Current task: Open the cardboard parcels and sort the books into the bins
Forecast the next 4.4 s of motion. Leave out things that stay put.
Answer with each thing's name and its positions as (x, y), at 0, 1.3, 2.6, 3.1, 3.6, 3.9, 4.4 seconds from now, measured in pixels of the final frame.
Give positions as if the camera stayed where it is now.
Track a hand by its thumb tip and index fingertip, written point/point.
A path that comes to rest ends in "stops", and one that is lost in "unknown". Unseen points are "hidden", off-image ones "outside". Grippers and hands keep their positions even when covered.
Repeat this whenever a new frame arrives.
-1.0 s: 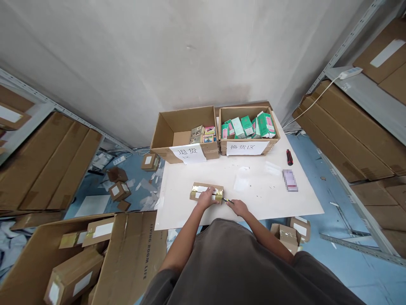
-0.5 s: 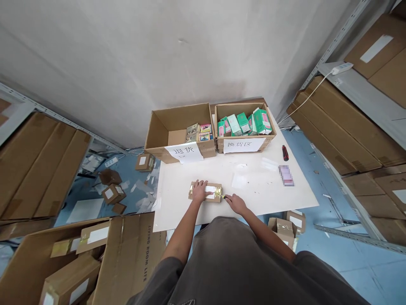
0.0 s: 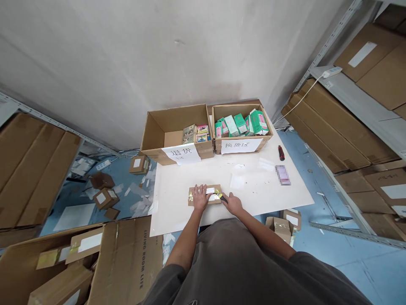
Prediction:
small taped cardboard parcel: (205, 195) (205, 196) (214, 188) (218, 186) (217, 175) (217, 175) (219, 180)
yellow and black utility knife: (225, 197) (252, 189) (228, 198) (232, 198) (233, 193) (232, 183) (223, 176)
left hand: (211, 193)/(206, 185) (209, 192)/(205, 185) (207, 193)/(207, 189) (216, 196)/(213, 190) (209, 184)/(204, 176) (217, 189)/(212, 168) (221, 195)/(216, 174)
right hand: (223, 200)/(222, 193) (249, 191)/(250, 186) (223, 193)/(219, 188) (229, 194)/(227, 191) (228, 189)/(227, 185) (228, 182)/(230, 173) (221, 177)/(218, 169)

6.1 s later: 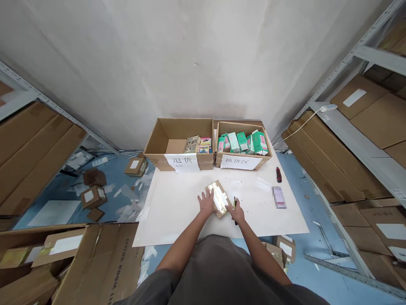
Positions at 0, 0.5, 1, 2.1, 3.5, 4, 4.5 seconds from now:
small taped cardboard parcel: (218, 198) (205, 205) stops
yellow and black utility knife: (235, 211) (223, 202) (226, 211) (229, 215) (230, 212) (226, 216) (223, 215)
left hand: (218, 213)/(213, 190) (208, 217)/(212, 207) (206, 219)/(212, 206) (206, 220)/(211, 203) (211, 210)/(207, 193) (211, 208)/(207, 195) (211, 209)/(208, 196)
right hand: (228, 206)/(237, 199) (216, 204)/(224, 193) (224, 207)/(222, 206) (225, 212)/(229, 218) (230, 212)/(230, 218) (224, 217)/(223, 212) (224, 214)/(227, 210)

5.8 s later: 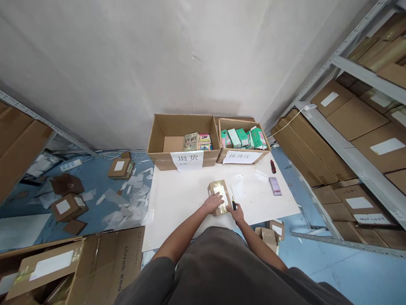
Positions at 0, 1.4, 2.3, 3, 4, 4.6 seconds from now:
small taped cardboard parcel: (219, 197) (207, 198) (208, 198) (208, 198) stops
yellow and black utility knife: (234, 204) (230, 204) (231, 205) (233, 210) (228, 211) (249, 206)
left hand: (215, 209)/(223, 203) (214, 213)/(215, 195) (213, 213)/(216, 198) (214, 206)/(213, 187) (216, 199)/(212, 191) (216, 199)/(212, 191)
right hand: (228, 205)/(233, 202) (226, 206)/(230, 208) (227, 207)/(233, 208) (232, 208)/(231, 216) (227, 212)/(226, 207) (246, 208)/(247, 204)

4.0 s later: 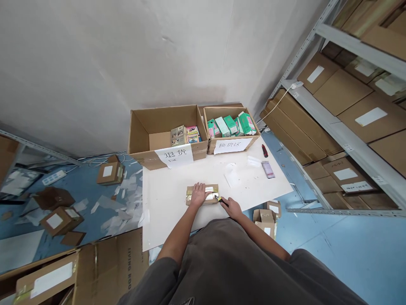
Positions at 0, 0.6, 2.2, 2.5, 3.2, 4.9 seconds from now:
small taped cardboard parcel: (202, 194) (204, 194) (193, 193) (195, 192) (198, 191) (183, 195)
yellow and black utility knife: (223, 201) (244, 193) (236, 182) stops
small pink book: hidden hidden hidden hidden (196, 188) (181, 197)
clear plastic air cushion: hidden hidden (194, 191) (194, 191) (194, 191) (175, 204)
left hand: (210, 191)/(206, 184) (211, 191)/(206, 184) (181, 196)/(178, 188) (190, 198)/(191, 189) (196, 196)/(195, 198) (182, 214)/(181, 208)
right hand: (222, 202)/(221, 197) (241, 195)/(242, 191) (200, 182)/(205, 173) (201, 194)/(203, 180) (210, 191)/(213, 184) (182, 198)/(179, 192)

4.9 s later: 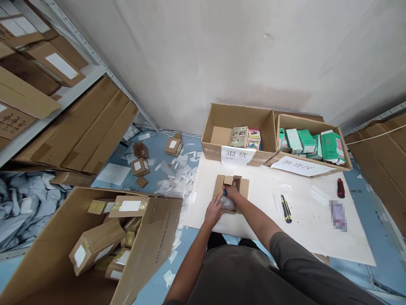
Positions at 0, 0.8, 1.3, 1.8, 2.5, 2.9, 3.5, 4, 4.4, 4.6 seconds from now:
small taped cardboard parcel: (230, 194) (229, 194) (223, 191) (219, 194) (215, 193) stops
small pink book: (225, 193) (223, 195) (245, 190) hidden hidden (258, 204) (257, 202) (264, 197) (264, 185) (259, 182)
clear plastic air cushion: (228, 203) (226, 206) (253, 204) (264, 204) (276, 204) (263, 204) (245, 205) stops
left hand: (223, 211)/(224, 206) (221, 211)/(220, 206) (217, 208)/(215, 208) (218, 207)/(219, 198) (265, 208)/(263, 206) unknown
right hand: (225, 195)/(224, 188) (226, 198)/(225, 195) (251, 192)/(249, 191) unknown

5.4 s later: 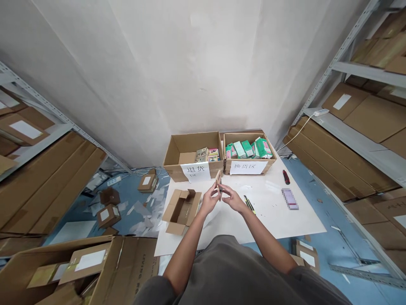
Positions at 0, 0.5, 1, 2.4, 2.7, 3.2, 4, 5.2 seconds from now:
small taped cardboard parcel: (181, 211) (181, 211) (181, 211) (181, 211) (181, 211) (181, 211) (187, 213) (303, 222)
small pink book: (219, 185) (221, 187) (221, 182) (213, 154) (213, 154) (213, 154) (213, 154) hidden
clear plastic air cushion: (211, 214) (211, 214) (211, 214) (214, 206) (223, 217) (210, 197) (174, 212) (330, 234)
left hand: (221, 194)/(217, 181) (215, 193)/(213, 180) (218, 186)/(212, 172) (211, 222)/(211, 210) (219, 223)/(221, 218) (200, 207)/(201, 204) (178, 234)/(179, 220) (300, 242)/(304, 243)
right hand: (222, 199)/(219, 185) (230, 195)/(228, 183) (233, 183)/(229, 173) (223, 212)/(218, 204) (231, 225)/(225, 219) (212, 198)/(213, 201) (183, 218)/(182, 211) (316, 256)/(313, 250)

